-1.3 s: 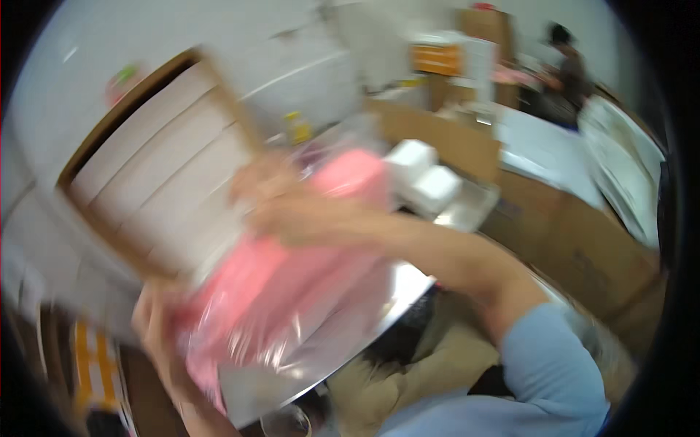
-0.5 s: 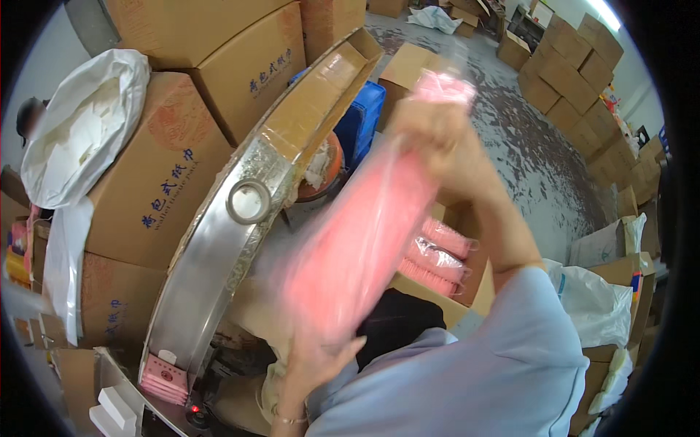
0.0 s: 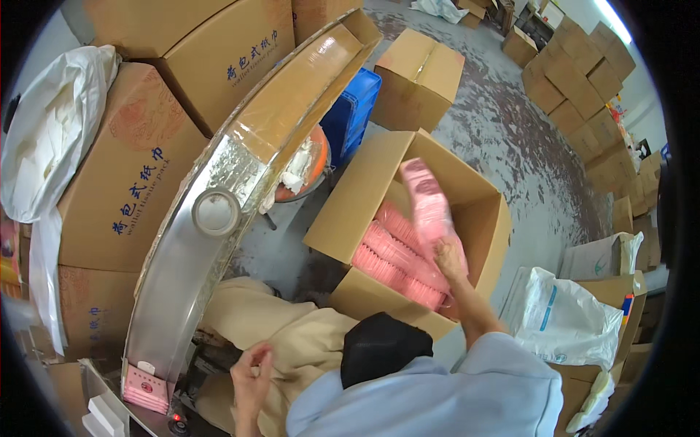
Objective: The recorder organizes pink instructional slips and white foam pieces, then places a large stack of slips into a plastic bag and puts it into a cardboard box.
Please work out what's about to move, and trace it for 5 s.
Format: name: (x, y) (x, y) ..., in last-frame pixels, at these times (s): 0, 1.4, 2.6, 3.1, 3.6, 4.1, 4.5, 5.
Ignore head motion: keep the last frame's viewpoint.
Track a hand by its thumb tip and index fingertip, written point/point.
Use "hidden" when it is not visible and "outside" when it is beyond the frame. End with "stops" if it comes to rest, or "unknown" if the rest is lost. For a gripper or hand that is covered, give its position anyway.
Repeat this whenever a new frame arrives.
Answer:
roll of clear tape: (217, 213) (155, 380) outside stops
pink printed sleeve: hidden hidden outside outside outside outside (167, 429) (148, 412)
small bundle of white tissues: hidden hidden (101, 406) outside hidden hidden hidden hidden
small bundle of white tissues: hidden hidden hidden hidden (104, 405) outside hidden hidden
left hand: (271, 356)/(268, 345) outside outside outside outside outside outside outside
right hand: (436, 247)/(435, 245) (159, 324)/(150, 316) (112, 410)/(111, 404) outside (118, 411)/(113, 407) outside (158, 423)/(158, 423) (117, 409)/(116, 403)

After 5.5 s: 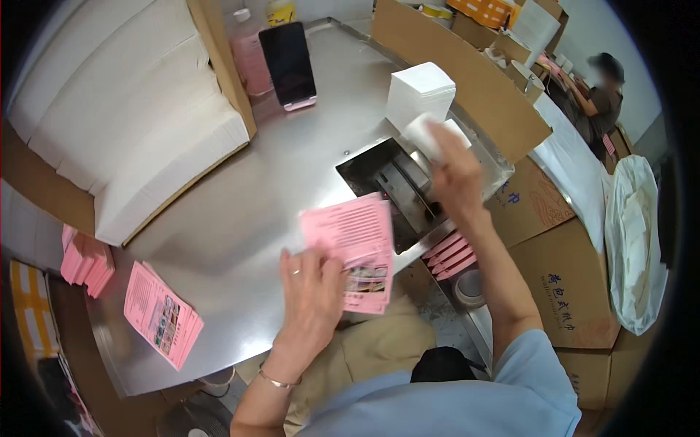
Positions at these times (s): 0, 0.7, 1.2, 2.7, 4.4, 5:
pink printed sleeve: (352, 253) (351, 245) (328, 228) (413, 193) hidden hidden
pink printed sleeve: hidden hidden hidden (340, 242) (335, 228) (421, 195)
small bundle of white tissues: (427, 135) (334, 287) (318, 229) hidden hidden hidden
left hand: (324, 280)/(324, 260) (330, 279)/(317, 235) (343, 276)/(316, 241) (340, 278)/(337, 256) (346, 275)/(332, 219) (159, 322)/(148, 315)
right hand: (434, 169)/(430, 141) (354, 294)/(330, 279) (432, 158)/(440, 150) (425, 189)/(432, 172) (340, 246)/(331, 228) (418, 112)/(426, 84)

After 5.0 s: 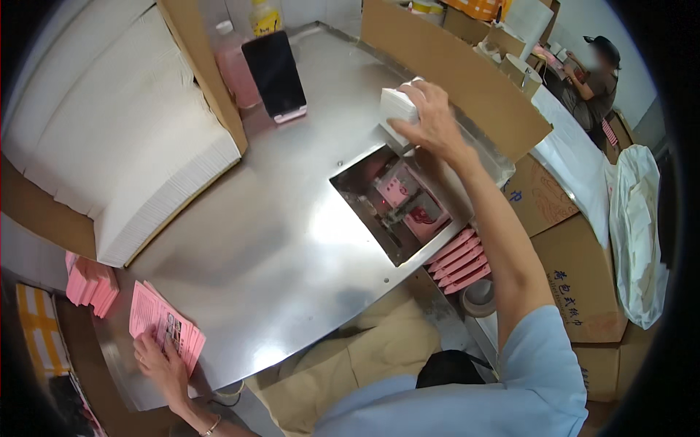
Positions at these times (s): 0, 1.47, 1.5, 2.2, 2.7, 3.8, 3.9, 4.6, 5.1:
tall stack of white tissues: (402, 109) (427, 148) stops
pink printed sleeve: (164, 328) (318, 249) (318, 249) (342, 261) (332, 254) (420, 224) (420, 224) hidden hidden
pink printed sleeve: hidden hidden hidden hidden hidden (308, 262) (309, 263) (307, 263) (333, 260)
small bundle of white tissues: hidden hidden hidden (426, 130) (341, 292) hidden hidden hidden hidden
small bundle of white tissues: hidden hidden hidden hidden hidden (431, 130) (429, 132) (307, 250) hidden
left hand: (161, 344)/(150, 338) (342, 283)/(316, 256) (341, 281)/(314, 254) (344, 289)/(338, 259) (331, 290)/(319, 249) (317, 292)/(314, 279) (314, 293)/(309, 281) (336, 284)/(300, 244) (345, 290)/(321, 264)
right hand: (400, 117)/(406, 87) (429, 144)/(436, 130) (426, 146)/(434, 135) (431, 140)/(432, 141) (358, 292)/(336, 276) (429, 151)/(431, 141) (432, 150)/(432, 138) (342, 274)/(334, 263) (430, 145)/(434, 147)

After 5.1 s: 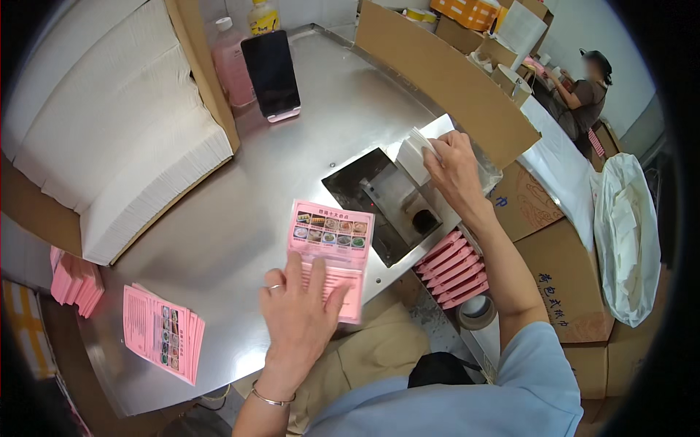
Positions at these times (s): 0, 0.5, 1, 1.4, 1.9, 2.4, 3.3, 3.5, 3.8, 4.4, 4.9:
pink printed sleeve: (328, 260) (345, 265) (364, 212) (403, 204) (403, 204) hidden hidden hidden hidden hidden hidden
pink printed sleeve: hidden hidden hidden (165, 333) (329, 251) (322, 254) (330, 246) (337, 213) (365, 216) (415, 223) hidden
pink printed sleeve: hidden hidden hidden hidden hidden hidden hidden hidden (178, 326) (313, 264) (300, 249)
small bundle of white tissues: (428, 140) (433, 138) (360, 195) hidden hidden hidden hidden hidden hidden hidden hidden
small bundle of white tissues: hidden hidden hidden (432, 140) (332, 293) (317, 262) hidden hidden hidden hidden hidden
small bundle of white tissues: hidden hidden hidden hidden hidden (427, 139) (330, 277) hidden hidden hidden hidden
small bundle of white tissues: hidden hidden hidden hidden hidden hidden hidden hidden hidden (429, 145) (316, 240)
left hand: (340, 290)/(317, 265) (344, 292)/(327, 261) (307, 308)/(303, 269) (164, 342)/(153, 327) (341, 301)/(314, 255) (340, 280)/(312, 249) (328, 289)/(311, 240) (324, 286)/(318, 241) (189, 340)/(171, 327) (327, 288)/(317, 278) (343, 289)/(306, 244)
right hand: (427, 150)/(430, 152) (431, 164)/(426, 141) (364, 210)/(358, 199) (422, 157)/(427, 148) (347, 308)/(327, 294) (417, 159)/(426, 153) (344, 301)/(325, 288) (335, 217)/(329, 200) (392, 187)/(400, 185) (429, 159)/(424, 143) (324, 274)/(317, 265)

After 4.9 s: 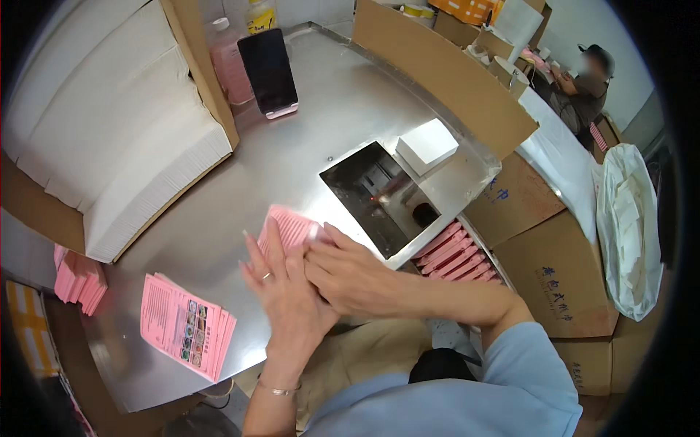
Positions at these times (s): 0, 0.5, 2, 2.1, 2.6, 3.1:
pink printed sleeve: (301, 243) (332, 255) (427, 224) hidden hidden hidden
pink printed sleeve: hidden hidden (339, 255) (319, 249) (316, 257) (339, 274)
small bundle of white tissues: hidden hidden (345, 247) (330, 298) (315, 260) hidden
small bundle of white tissues: hidden hidden hidden hidden (425, 154) (375, 206)
left hand: (344, 283)/(307, 238) (341, 282)/(320, 257) (339, 298)/(327, 264) (332, 302)/(307, 258) (341, 282)/(308, 250) (336, 306)/(319, 273)
right hand: (324, 268)/(317, 259) (425, 159)/(425, 147) (378, 248)/(365, 224) (343, 303)/(327, 284) (413, 182)/(419, 157) (394, 244)/(373, 224)

